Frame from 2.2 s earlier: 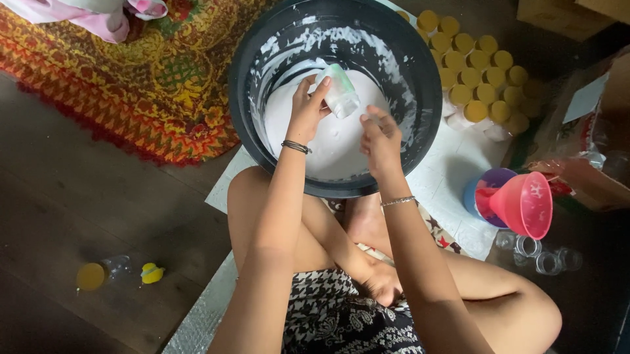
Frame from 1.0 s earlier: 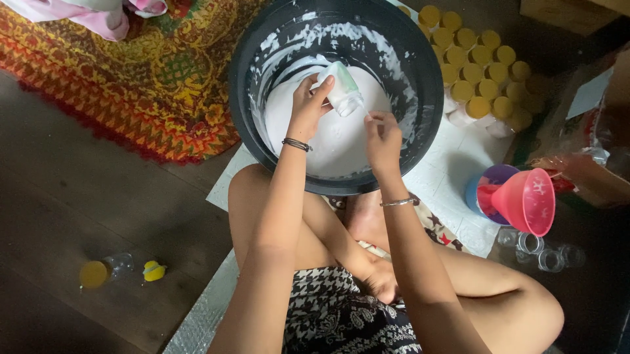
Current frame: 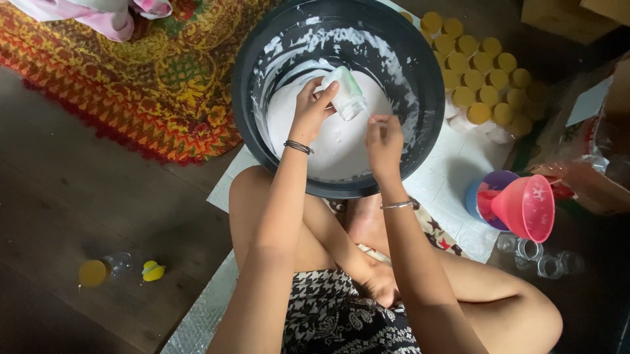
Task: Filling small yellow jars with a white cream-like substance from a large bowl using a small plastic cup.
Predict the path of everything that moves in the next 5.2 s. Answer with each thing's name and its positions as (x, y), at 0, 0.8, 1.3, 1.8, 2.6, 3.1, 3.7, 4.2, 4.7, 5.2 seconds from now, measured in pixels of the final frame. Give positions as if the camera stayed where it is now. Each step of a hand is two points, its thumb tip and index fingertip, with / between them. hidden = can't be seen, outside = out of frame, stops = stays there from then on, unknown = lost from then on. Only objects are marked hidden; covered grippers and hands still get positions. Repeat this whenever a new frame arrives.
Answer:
green spatula with clear handle: (359, 103) (354, 103) (356, 115) (352, 104) (349, 118) (358, 103) (348, 117) (357, 105) (351, 119) (358, 109)
right hand: (373, 120)/(372, 120) (369, 120)/(354, 129) (368, 128)/(369, 131) (364, 124)/(351, 132) (358, 130)/(364, 127) (366, 119)/(362, 119) (362, 129)/(354, 132) (372, 122)/(357, 127) (367, 130)/(363, 129) (371, 126)/(356, 127)

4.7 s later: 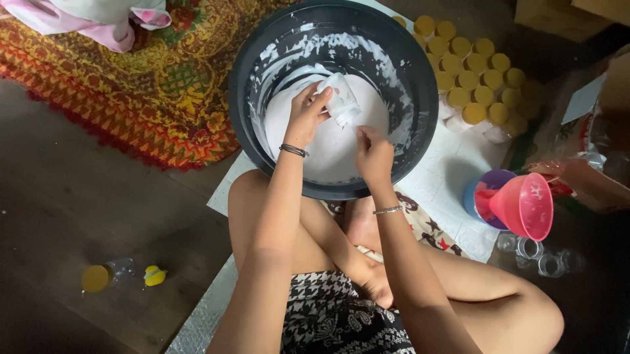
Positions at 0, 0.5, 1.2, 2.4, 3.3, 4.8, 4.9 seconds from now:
right hand: (364, 132)/(360, 130) (368, 127)/(353, 129) (359, 133)/(352, 138) (355, 134)/(349, 140) (360, 133)/(361, 137) (361, 136)/(346, 137) (366, 133)/(352, 135)

